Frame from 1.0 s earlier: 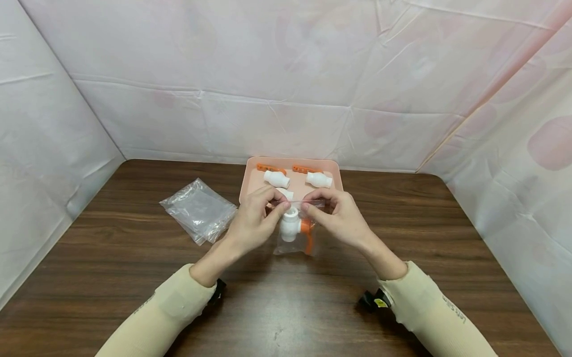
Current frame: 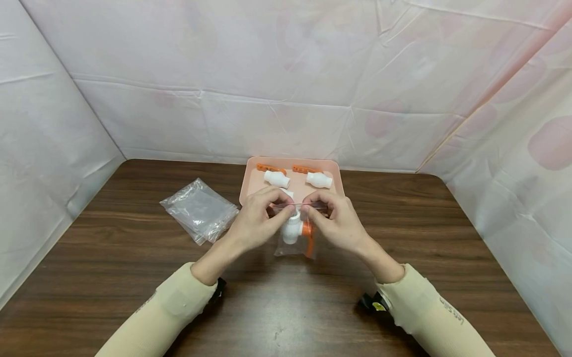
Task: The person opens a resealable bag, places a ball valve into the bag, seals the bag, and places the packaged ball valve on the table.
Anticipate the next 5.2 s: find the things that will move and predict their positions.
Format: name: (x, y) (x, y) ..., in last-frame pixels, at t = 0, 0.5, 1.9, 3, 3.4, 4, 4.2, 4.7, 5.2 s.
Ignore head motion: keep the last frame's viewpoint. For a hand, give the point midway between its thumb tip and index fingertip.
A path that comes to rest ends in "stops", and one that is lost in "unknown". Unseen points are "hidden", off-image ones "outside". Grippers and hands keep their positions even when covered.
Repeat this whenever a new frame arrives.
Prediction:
clear zip bag containing a white and orange ball valve: (296, 231) (295, 233) (299, 229) (293, 214) (294, 212) (299, 216) (301, 219) (311, 222) (335, 219)
right hand: (302, 210) (300, 212) (308, 209) (296, 213) (295, 215) (298, 218) (300, 221) (310, 225) (335, 221)

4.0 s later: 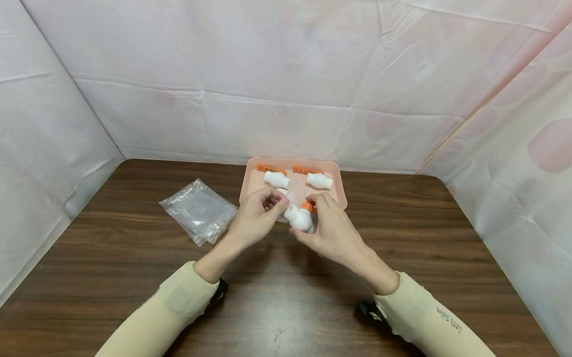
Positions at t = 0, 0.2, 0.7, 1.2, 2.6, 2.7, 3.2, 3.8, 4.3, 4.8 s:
clear zip bag containing a white and orange ball valve: (300, 217) (302, 220) (312, 223) (336, 220) (384, 219) (386, 217) (399, 210) (397, 209) (407, 218) (407, 218)
left hand: (286, 204) (289, 206) (290, 209) (282, 217) (270, 227) stops
right hand: (299, 219) (301, 221) (311, 226) (336, 222) (384, 223) (388, 222) (400, 216) (392, 203) (359, 216) (342, 226)

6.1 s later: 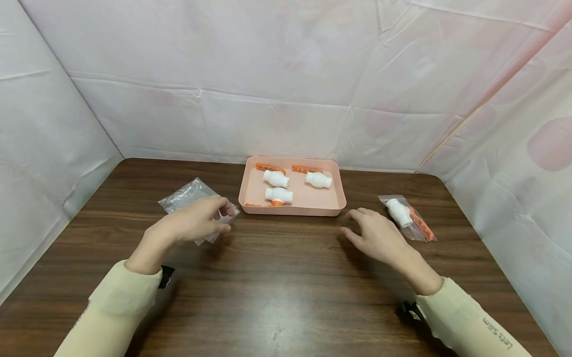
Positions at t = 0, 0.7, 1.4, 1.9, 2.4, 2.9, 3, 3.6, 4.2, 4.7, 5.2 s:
clear resealable plastic bag: (198, 202) (206, 208) (214, 217) (217, 218) (218, 218) (231, 222) (234, 222) (257, 225) (273, 231) (279, 233) (279, 229)
left hand: (227, 224) (212, 226) (217, 224) (220, 222) (221, 221) (235, 226) (238, 227) (260, 230) (275, 235) (282, 237) (281, 230)
right hand: (343, 226) (345, 227) (344, 228) (345, 229) (345, 229) (339, 228) (338, 228) (320, 232) (301, 240) (299, 240) (302, 235)

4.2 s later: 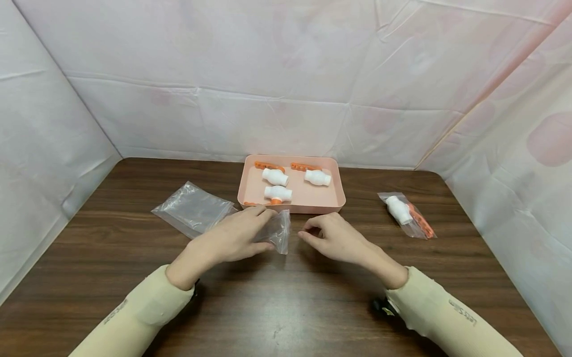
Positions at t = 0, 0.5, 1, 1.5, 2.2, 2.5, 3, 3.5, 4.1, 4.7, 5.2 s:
right hand: (300, 238) (298, 239) (301, 233) (301, 230) (293, 228) (291, 228) (293, 229) (290, 226) (296, 212) (294, 193) (288, 192)

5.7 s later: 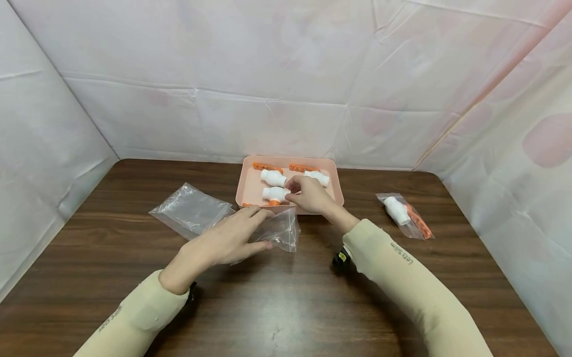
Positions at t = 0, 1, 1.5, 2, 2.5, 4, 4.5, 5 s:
clear resealable plastic bag: (275, 230) (276, 229) (275, 229) (268, 225) (263, 223) (263, 215) (266, 216) (272, 216)
white ball valve with orange handle: (276, 194) (278, 191) (280, 186) (294, 184) (312, 181) (296, 200) (290, 202) (285, 204)
left hand: (271, 233) (272, 232) (272, 232) (266, 227) (258, 225) (261, 215) (268, 217) (275, 215)
right hand: (284, 193) (285, 190) (286, 186) (303, 183) (321, 181) (309, 201) (303, 204) (297, 206)

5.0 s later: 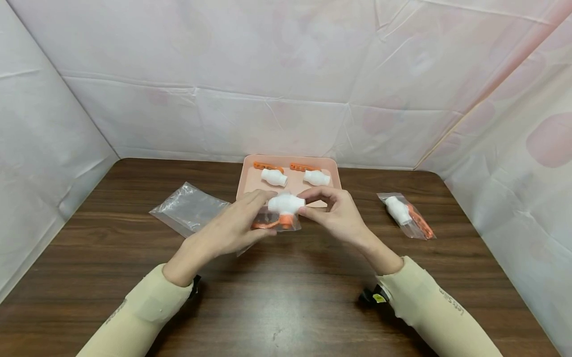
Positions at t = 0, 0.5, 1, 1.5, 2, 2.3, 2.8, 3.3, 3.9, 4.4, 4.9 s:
clear resealable plastic bag: (273, 216) (278, 216) (278, 216) (276, 208) (278, 209) (281, 214) (283, 219) (287, 215) stops
white ball valve with orange handle: (286, 205) (284, 207) (281, 208) (275, 202) (279, 202) (282, 204) (284, 207) (281, 211) stops
left hand: (276, 216) (280, 216) (281, 215) (273, 207) (281, 205) (287, 208) (282, 201) (275, 195) (269, 193) stops
right hand: (298, 207) (295, 205) (293, 206) (297, 202) (288, 207) (291, 203) (296, 200) (302, 192) (306, 192) stops

